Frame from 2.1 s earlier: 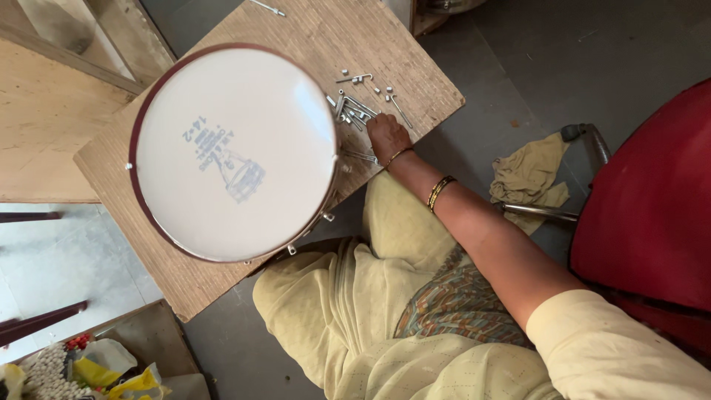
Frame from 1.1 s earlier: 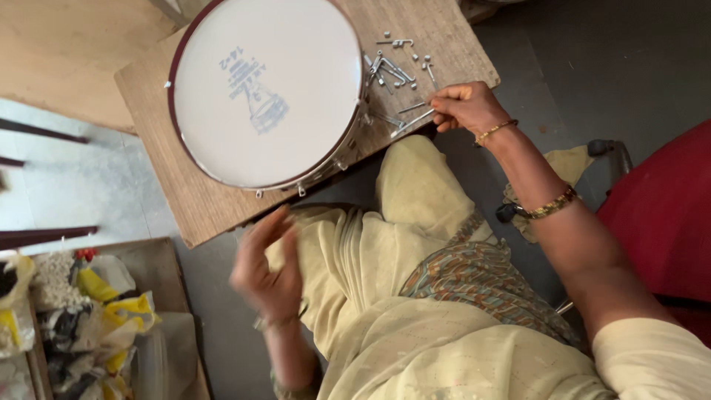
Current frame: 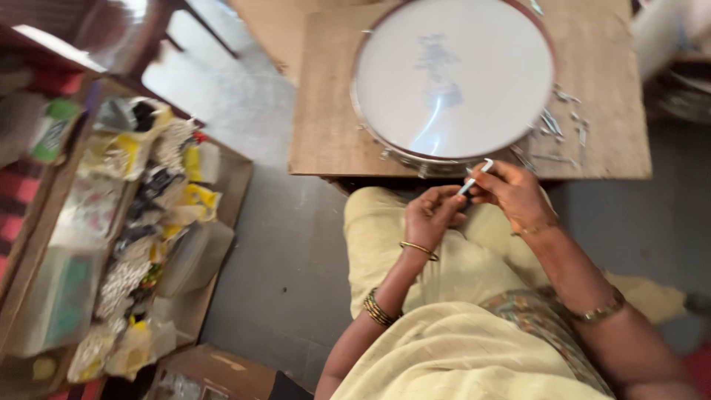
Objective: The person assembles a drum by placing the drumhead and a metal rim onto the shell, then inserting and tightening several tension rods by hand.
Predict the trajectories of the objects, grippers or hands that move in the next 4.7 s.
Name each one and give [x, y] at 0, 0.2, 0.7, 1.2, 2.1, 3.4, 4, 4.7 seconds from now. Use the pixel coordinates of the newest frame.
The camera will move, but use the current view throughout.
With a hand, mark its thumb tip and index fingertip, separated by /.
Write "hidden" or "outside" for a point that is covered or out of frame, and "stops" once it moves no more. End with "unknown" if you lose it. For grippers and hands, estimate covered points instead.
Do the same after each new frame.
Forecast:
hooked metal tension rod: [474, 178] [473, 182] [488, 169] [492, 163] [491, 169] [492, 154] [485, 147] [477, 167]
left hand: [458, 199]/[461, 193] [454, 192]/[465, 200] [468, 190]/[468, 189] [476, 187]/[475, 183] [473, 187]/[475, 190] [463, 177]/[472, 184] [463, 173]/[464, 172] [447, 184]/[467, 199]
right hand: [479, 175]/[474, 176] [479, 176]/[476, 175] [488, 165]/[485, 164] [495, 158]/[492, 159] [494, 165]/[489, 163] [496, 150]/[491, 150] [494, 141]/[486, 140] [489, 159]/[480, 157]

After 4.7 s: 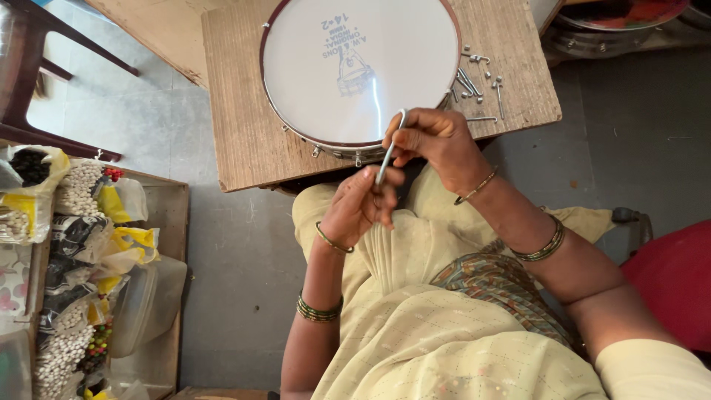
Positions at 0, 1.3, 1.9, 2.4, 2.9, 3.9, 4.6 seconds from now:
drum with white head and maroon rim: [360, 60] [360, 60] [360, 60] [358, 58] [360, 64] [355, 77] [355, 79]
hooked metal tension rod: [391, 147] [404, 151] [504, 62] [532, 80] [527, 96] [423, 144] [414, 153]
left hand: [368, 170]/[391, 180] [387, 182]/[401, 196] [440, 159]/[433, 155] [430, 130]/[429, 118] [398, 160]/[399, 149] [356, 178]/[350, 171] [359, 179]/[349, 173]
right hand: [398, 136]/[390, 137] [412, 137]/[402, 141] [529, 45]/[514, 45] [543, 67]/[531, 66] [534, 83]/[525, 77] [425, 143]/[424, 137] [417, 159]/[418, 150]

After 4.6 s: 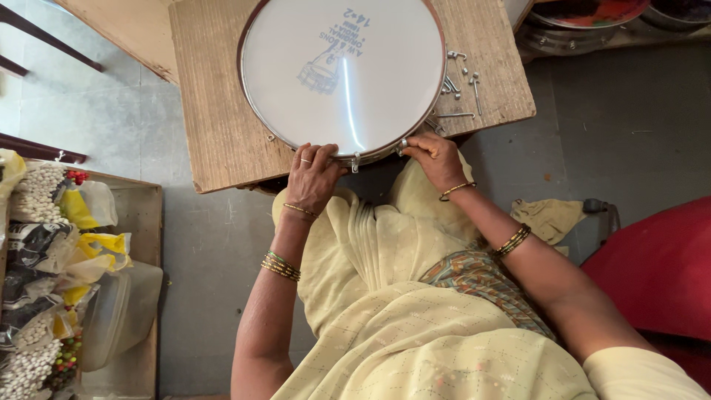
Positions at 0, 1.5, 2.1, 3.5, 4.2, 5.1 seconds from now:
left hand: [346, 171]/[336, 166] [351, 175]/[344, 169] [394, 172]/[384, 169] [411, 194]/[403, 187] [412, 133]/[408, 125] [414, 128]/[409, 124]
right hand: [404, 151]/[405, 142] [410, 146]/[410, 145] [403, 152]/[402, 146] [413, 187]/[403, 191] [413, 160]/[408, 156] [408, 146]/[403, 152]

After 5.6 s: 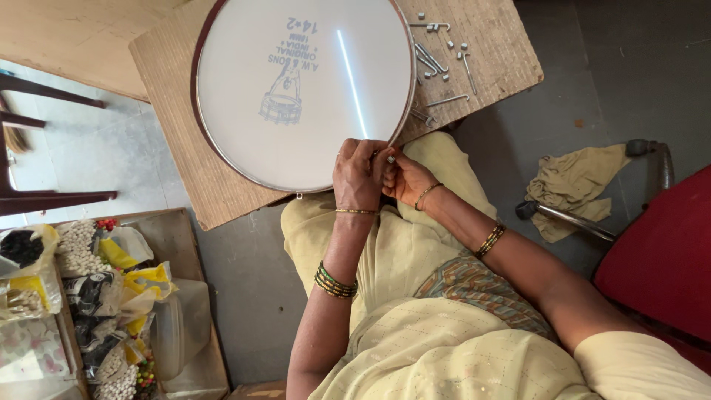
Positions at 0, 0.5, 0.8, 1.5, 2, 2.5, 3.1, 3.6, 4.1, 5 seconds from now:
drum with white head and maroon rim: [303, 91] [303, 91] [303, 91] [303, 91] [304, 100] [309, 103] [313, 99] [310, 92] [312, 97] [305, 115]
hooked metal tension rod: [391, 159] [391, 164] [390, 163] [381, 170] [384, 161] [386, 159] [393, 159] [396, 154] [397, 159] [402, 167]
left hand: [388, 151]/[382, 148] [388, 153]/[384, 150] [388, 156]/[382, 153] [382, 158]/[375, 155] [281, 179]/[227, 193] [277, 184]/[278, 182] [289, 180]/[293, 172] [292, 180]/[288, 173] [280, 182]/[289, 174] [267, 205]/[284, 194]
right hand: [394, 148]/[394, 165] [395, 149]/[393, 166] [423, 129]/[421, 128] [430, 114]/[427, 113] [379, 123]/[414, 96] [380, 124]/[394, 109] [385, 118]/[387, 114] [385, 112]/[388, 107] [391, 108]/[398, 96] [390, 107]/[388, 89]

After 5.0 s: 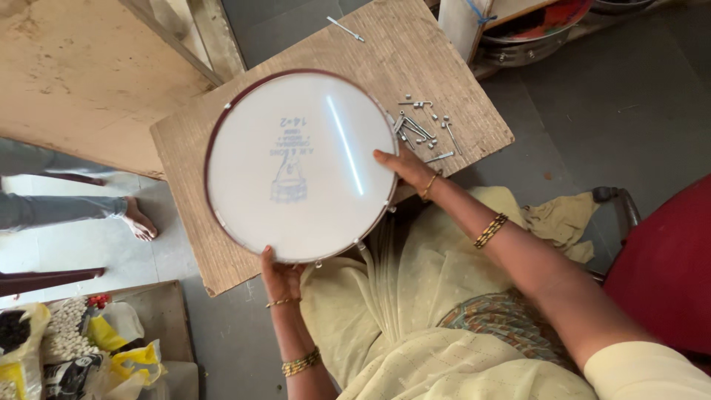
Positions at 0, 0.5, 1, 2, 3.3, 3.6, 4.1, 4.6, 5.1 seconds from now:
drum with white head and maroon rim: [301, 167] [281, 175] [290, 163] [287, 158] [282, 163] [283, 163] [283, 164] [278, 176] [283, 185]
hooked metal tension rod: [390, 208] [368, 210] [370, 206] stops
bunch of metal tension rods and nuts: [414, 128] [414, 128] [414, 128] [403, 121] [400, 122] [402, 121] [402, 122] [395, 96] [280, 193]
left hand: [266, 249]/[282, 239] [251, 263]/[238, 269] [336, 256]/[314, 241] [340, 252]/[322, 241] [341, 253]/[325, 240] [342, 253]/[325, 241] [341, 255]/[324, 240] stops
right hand: [374, 154]/[372, 142] [376, 150]/[376, 134] [446, 160]/[447, 154] [390, 133]/[413, 104] [402, 129]/[403, 114] [408, 126]/[405, 117] [407, 128]/[405, 113] [398, 102]/[393, 94] [295, 191]/[284, 187]

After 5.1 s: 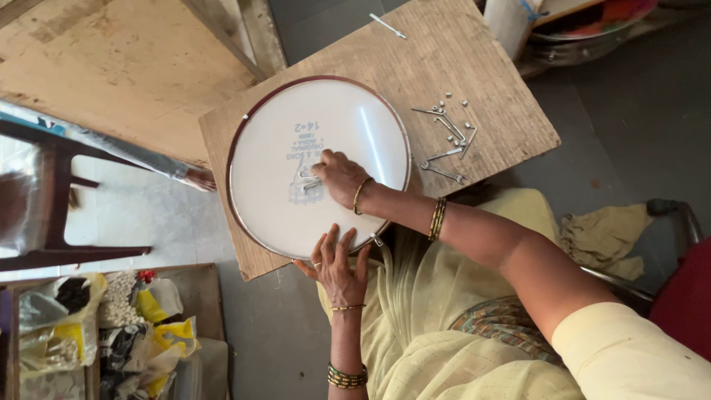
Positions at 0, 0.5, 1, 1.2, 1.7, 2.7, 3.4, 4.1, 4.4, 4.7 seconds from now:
hooked metal tension rod: [405, 202] [405, 202] [405, 202] [405, 202] [405, 202] [405, 202] [405, 202] [395, 215] [385, 236] [387, 248]
bunch of metal tension rods and nuts: [314, 178] [330, 171] stops
small bunch of metal tension rods: [455, 138] [455, 138] [442, 128] [439, 128] [443, 125] [445, 124] [413, 83] [335, 168] stops
left hand: [367, 247]/[352, 232] [366, 247]/[352, 233] [366, 247]/[352, 233] [368, 247]/[354, 233] [369, 249]/[354, 233] [369, 247]/[354, 231] [369, 248]/[355, 232] [355, 255]/[338, 240] [334, 269]/[311, 245] [335, 275]/[312, 251]
right hand: [329, 177]/[319, 172] [460, 137]/[476, 111] [444, 142]/[438, 132] [450, 140]/[441, 129] [449, 138]/[448, 126] [449, 134]/[452, 124] [407, 99]/[406, 98] [441, 123]/[438, 119] [456, 158]/[447, 152] [444, 130]/[441, 127]

